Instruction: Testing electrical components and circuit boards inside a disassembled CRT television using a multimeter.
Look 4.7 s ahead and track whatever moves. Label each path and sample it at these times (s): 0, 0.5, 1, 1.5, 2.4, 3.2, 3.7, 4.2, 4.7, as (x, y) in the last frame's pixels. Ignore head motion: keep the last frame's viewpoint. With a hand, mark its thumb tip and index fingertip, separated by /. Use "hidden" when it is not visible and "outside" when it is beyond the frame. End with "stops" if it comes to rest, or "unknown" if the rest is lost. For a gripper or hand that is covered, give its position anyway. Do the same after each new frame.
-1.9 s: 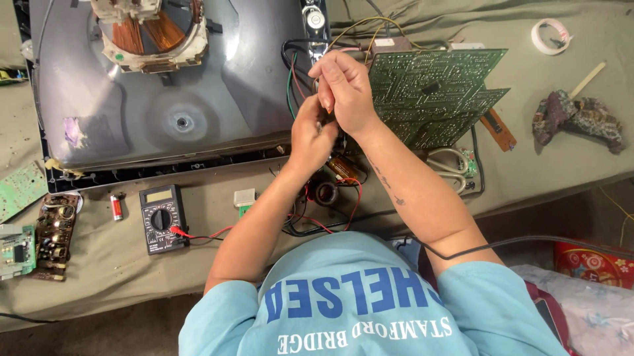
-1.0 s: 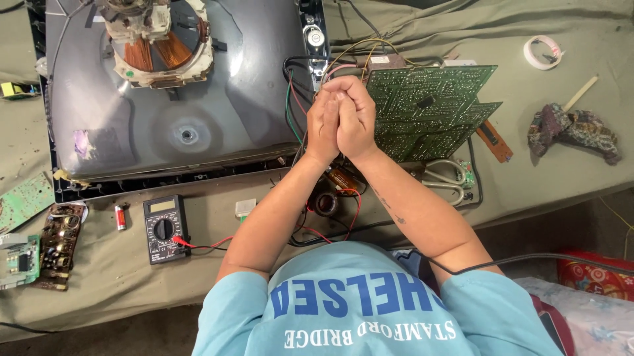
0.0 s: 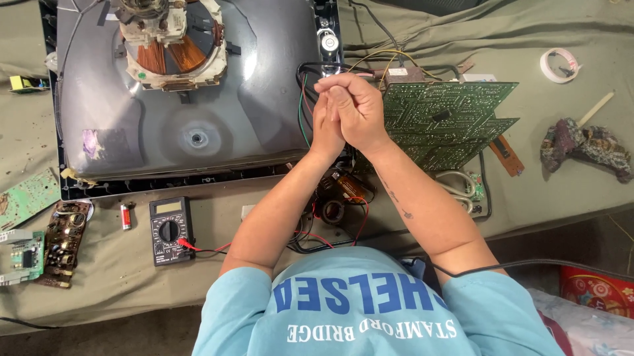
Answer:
orange and black screwdriver: (344, 115) (345, 122) (345, 128) (353, 119) (338, 121) hidden hidden hidden hidden
left hand: (330, 94)/(349, 93) (338, 98)/(353, 106) (344, 96)/(356, 87) (333, 100)/(350, 107) (330, 134)/(325, 115) (384, 188)/(399, 184) (373, 161)/(394, 159) (374, 170)/(400, 168) (363, 171)/(398, 168)
right hand: (332, 84)/(317, 83) (345, 89)/(331, 85) (347, 121)/(328, 116) (337, 119)/(334, 111) (336, 79)/(320, 78) (315, 105)/(300, 107) (309, 117)/(295, 117) (310, 115)/(295, 115) (315, 115)/(300, 115)

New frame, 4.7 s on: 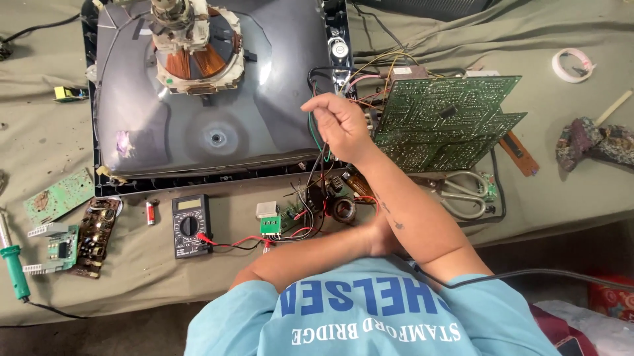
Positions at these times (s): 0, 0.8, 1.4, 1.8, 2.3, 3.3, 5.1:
left hand: (366, 165)/(401, 162) (335, 138)/(384, 134) (383, 176)/(360, 149) (332, 149)/(324, 114) (349, 135)/(340, 129) (345, 138)/(339, 128) (348, 141)/(339, 144)
right hand: (318, 109)/(305, 110) (332, 82)/(317, 83) (317, 102)/(303, 103) (322, 101)/(309, 100) (328, 87)/(316, 85) (320, 94)/(305, 92) (345, 127)/(359, 139)

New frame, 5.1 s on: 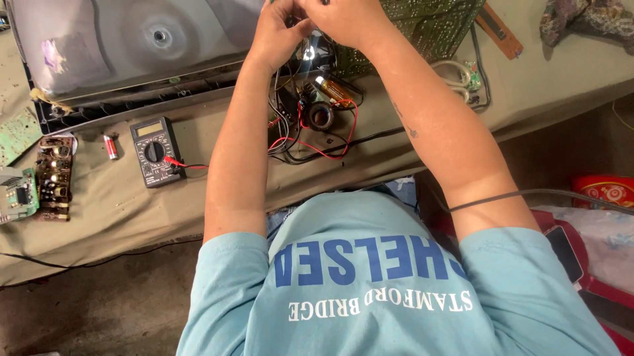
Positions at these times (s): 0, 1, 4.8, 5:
small pink digital timer: hidden hidden (568, 291) (603, 290)
right hand: outside/(324, 6) (292, 7)/outside (558, 281)/(574, 302) (587, 273)/(629, 306)

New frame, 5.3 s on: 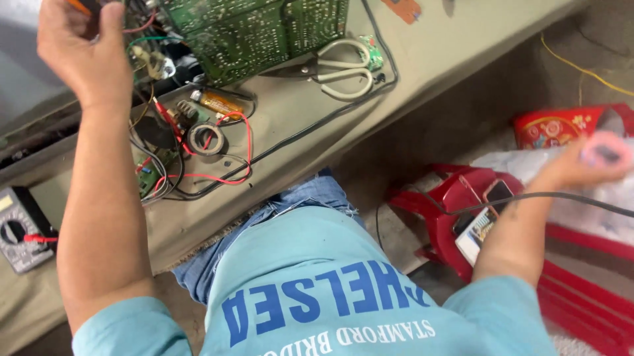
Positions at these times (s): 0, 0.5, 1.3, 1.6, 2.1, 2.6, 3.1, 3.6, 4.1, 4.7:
orange and black screwdriver: (83, 6) outside (97, 22) (88, 21) (107, 19) (111, 5) (88, 10) (98, 17) (92, 13) (90, 6)
small pink digital timer: (605, 152) (604, 66) (464, 199) (464, 199) (466, 197) (453, 195) hidden hidden hidden hidden
left hand: (111, 7)/(94, 19) (124, 12)/(107, 19) outside/(97, 28) outside (122, 22)/(135, 14) (136, 19)/(136, 8) (116, 24)/(114, 9) (117, 34)/(125, 19) (118, 37)/(126, 20) (138, 42)/(122, 24)
right hand: (592, 138)/(623, 148) (573, 55)/outside (453, 194)/(488, 194) (452, 193)/(485, 197) (451, 191)/(486, 195) (465, 179)/(500, 186) (442, 66)/(470, 49) (262, 49)/(260, 21) (65, 19)/outside (55, 23)/(54, 13)

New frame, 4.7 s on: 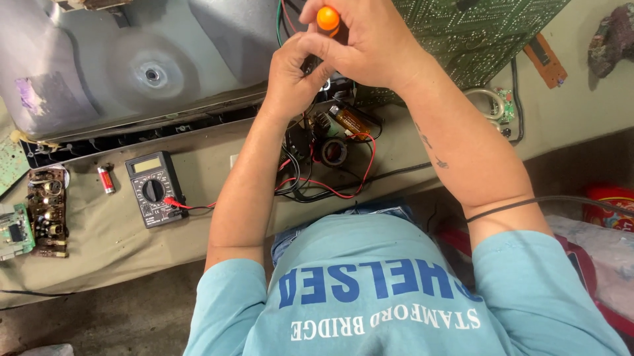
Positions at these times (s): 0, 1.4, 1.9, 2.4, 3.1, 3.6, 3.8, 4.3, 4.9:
orange and black screwdriver: (326, 26) (342, 12) (345, 11) (348, 9) (345, 11) stops
left hand: (336, 59)/(331, 41) (332, 61)/(337, 51) (332, 60)/(335, 53) (338, 59)/(339, 44) (335, 62)/(339, 45) (333, 61)/(329, 59) stops
right hand: (307, 40)/(310, 32) (322, 19)/(329, 15) (324, 20)/(331, 15) (326, 19)/(332, 18) (323, 20)/(330, 21) (325, 24)/(330, 23) stops

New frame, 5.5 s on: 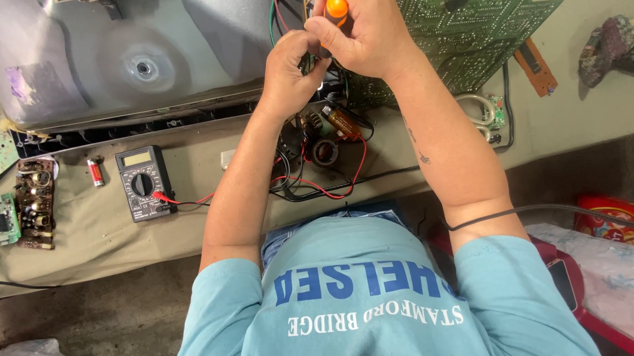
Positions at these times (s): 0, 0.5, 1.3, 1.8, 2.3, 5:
orange and black screwdriver: (336, 13) (332, 20) (390, 66) (398, 116) (389, 151) (378, 135)
left hand: (324, 61)/(321, 56) (322, 62)/(322, 56) (307, 116)/(307, 107) (297, 93)/(300, 98) (325, 132)/(325, 110) (17, 187)/(24, 183)

